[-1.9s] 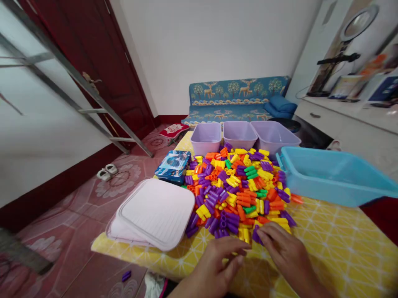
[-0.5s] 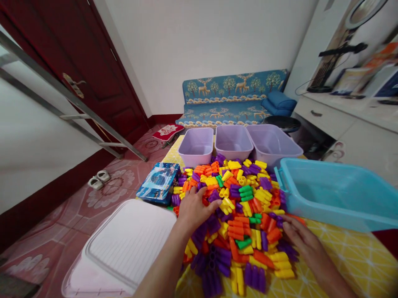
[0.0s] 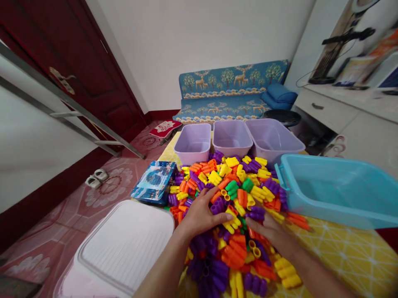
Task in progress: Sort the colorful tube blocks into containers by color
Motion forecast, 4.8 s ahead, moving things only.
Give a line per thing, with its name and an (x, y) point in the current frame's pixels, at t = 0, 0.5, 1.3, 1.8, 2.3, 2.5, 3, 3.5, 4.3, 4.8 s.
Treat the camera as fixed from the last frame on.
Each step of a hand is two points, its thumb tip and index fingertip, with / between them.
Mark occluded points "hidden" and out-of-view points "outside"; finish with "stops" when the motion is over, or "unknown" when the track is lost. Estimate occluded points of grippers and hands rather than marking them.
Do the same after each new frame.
purple tube block: hidden hidden hidden hidden hidden hidden hidden hidden (245, 205) (258, 214)
left hand: (232, 218)/(220, 186) (238, 216)/(231, 177) (220, 284)/(236, 254) (223, 243)/(234, 211) (211, 206)/(201, 178) (210, 220)/(197, 188) (233, 229)/(225, 186) (222, 200)/(219, 176) (221, 212)/(229, 203) (228, 245)/(231, 216)
right hand: (246, 215)/(242, 204) (236, 196)/(240, 166) (264, 278)/(267, 241) (253, 237)/(249, 205) (256, 206)/(265, 181) (263, 224)/(269, 208) (238, 218)/(247, 195) (234, 201)/(237, 179) (237, 206)/(240, 200) (258, 214)/(256, 206)

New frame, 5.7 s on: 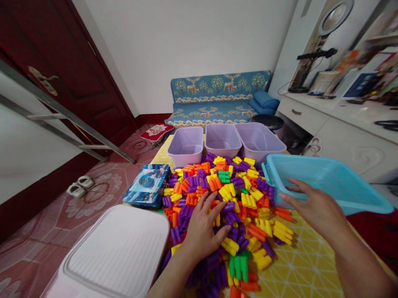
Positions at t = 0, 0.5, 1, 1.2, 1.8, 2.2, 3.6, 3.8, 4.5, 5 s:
large turquoise bin: (325, 183) (325, 189) (324, 193) stops
purple tube block: hidden hidden hidden hidden (255, 196) hidden (283, 185) (281, 180) hidden hidden
left hand: (227, 227)/(227, 203) (228, 228)/(227, 203) (230, 228)/(226, 203) (228, 228)/(225, 203) (226, 231)/(225, 203) (227, 231)/(225, 204) (211, 210)/(216, 204) (211, 210)/(216, 206) (230, 195)/(232, 181) (218, 199)/(224, 191)
right hand: (281, 192)/(287, 180) (283, 206)/(285, 200) (274, 211)/(275, 202) (237, 218)/(229, 203) (255, 198)/(256, 191) (287, 189)/(280, 182) (286, 190)/(286, 184) (287, 192)/(282, 184) (240, 204)/(240, 186) (235, 207)/(228, 189)

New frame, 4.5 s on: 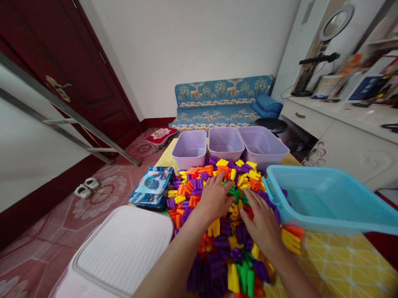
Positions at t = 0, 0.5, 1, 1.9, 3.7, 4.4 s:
left hand: (234, 197)/(235, 183) (222, 201)/(227, 194) (211, 201)/(211, 186) (216, 208)/(220, 200) (278, 201)/(287, 193) (278, 201)/(285, 193)
right hand: (243, 207)/(243, 189) (238, 209)/(231, 192) (236, 207)/(229, 196) (238, 209)/(234, 200) unknown

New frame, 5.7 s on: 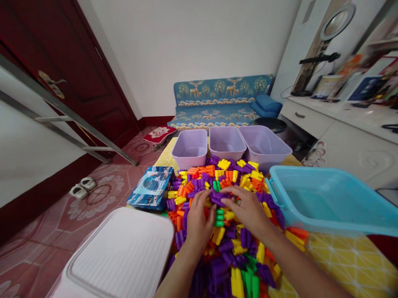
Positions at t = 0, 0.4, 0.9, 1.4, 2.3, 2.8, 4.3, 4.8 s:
purple tube block: (219, 199) (251, 161) (256, 151) stops
green tube block: hidden hidden hidden hidden hidden (239, 208) (337, 216) (337, 216)
left hand: (212, 206)/(213, 192) (211, 207)/(214, 192) (211, 207)/(214, 192) (211, 207)/(215, 192) (212, 206)/(217, 197) (216, 216)/(217, 206) (218, 216)/(219, 202) (226, 224)/(225, 204)
right hand: (224, 198)/(220, 193) (254, 158)/(252, 155) (265, 161)/(260, 158) (262, 161)/(257, 161) (225, 205)/(222, 201) (246, 206)/(245, 195) (279, 196)/(272, 187) (246, 213)/(238, 196)

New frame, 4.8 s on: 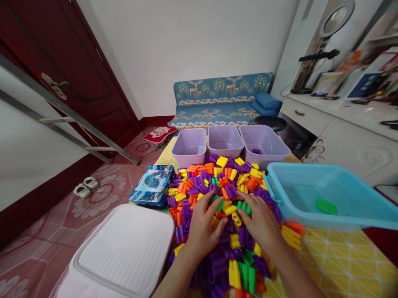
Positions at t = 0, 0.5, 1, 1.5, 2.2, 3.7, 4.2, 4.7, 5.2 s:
yellow tube block: hidden hidden (234, 194) (214, 145) stops
orange tube block: hidden hidden hidden hidden (224, 187) (210, 197) (194, 186) (185, 154) (191, 150)
left hand: (224, 218)/(224, 199) (223, 218)/(227, 205) (217, 211)/(221, 197) (218, 212)/(222, 199) (214, 208)/(216, 192) (208, 195)/(211, 194) (194, 181)/(195, 180) (183, 152)/(184, 148) (182, 137)/(185, 136)
right hand: (244, 208)/(236, 193) (235, 213)/(224, 201) (231, 193)/(229, 190) (224, 170)/(223, 167) (220, 188)/(219, 183) (223, 200)/(219, 188) (224, 203)/(220, 198) stops

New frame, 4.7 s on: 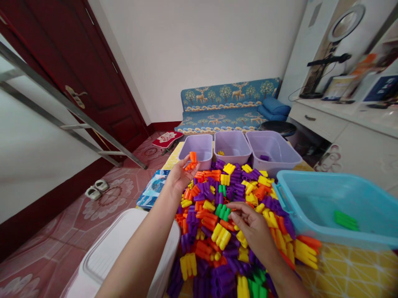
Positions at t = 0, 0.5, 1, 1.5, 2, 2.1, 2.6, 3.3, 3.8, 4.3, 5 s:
orange tube block: (192, 161) (198, 156) (206, 155) stops
yellow tube block: (229, 169) (229, 169) (229, 169) (228, 169) (236, 163) (232, 147) (221, 151) stops
yellow tube block: (225, 180) (225, 180) (225, 180) (225, 180) (225, 180) (225, 180) (225, 183) (232, 152) stops
orange tube block: hidden hidden hidden hidden hidden hidden (214, 174) (214, 174) (212, 177) (214, 183) (218, 194)
orange tube block: hidden hidden hidden hidden hidden hidden hidden hidden (220, 177) (233, 196) (244, 194)
left hand: (189, 159)/(190, 154) (189, 144)/(191, 142) (219, 188)/(220, 179) (222, 202)/(227, 193) (222, 202)/(227, 193) (222, 202)/(227, 193) (222, 202)/(226, 193) (208, 184)/(212, 174) (206, 184)/(213, 169) unknown
right hand: (232, 213)/(227, 208) (233, 214)/(227, 208) (237, 191)/(229, 185) (233, 177)/(225, 169) (237, 170)/(236, 162) (235, 165)/(236, 151) (229, 186)/(227, 183) (226, 177)/(220, 167) (221, 183)/(214, 170) (231, 200)/(228, 188) (247, 194)/(248, 188)

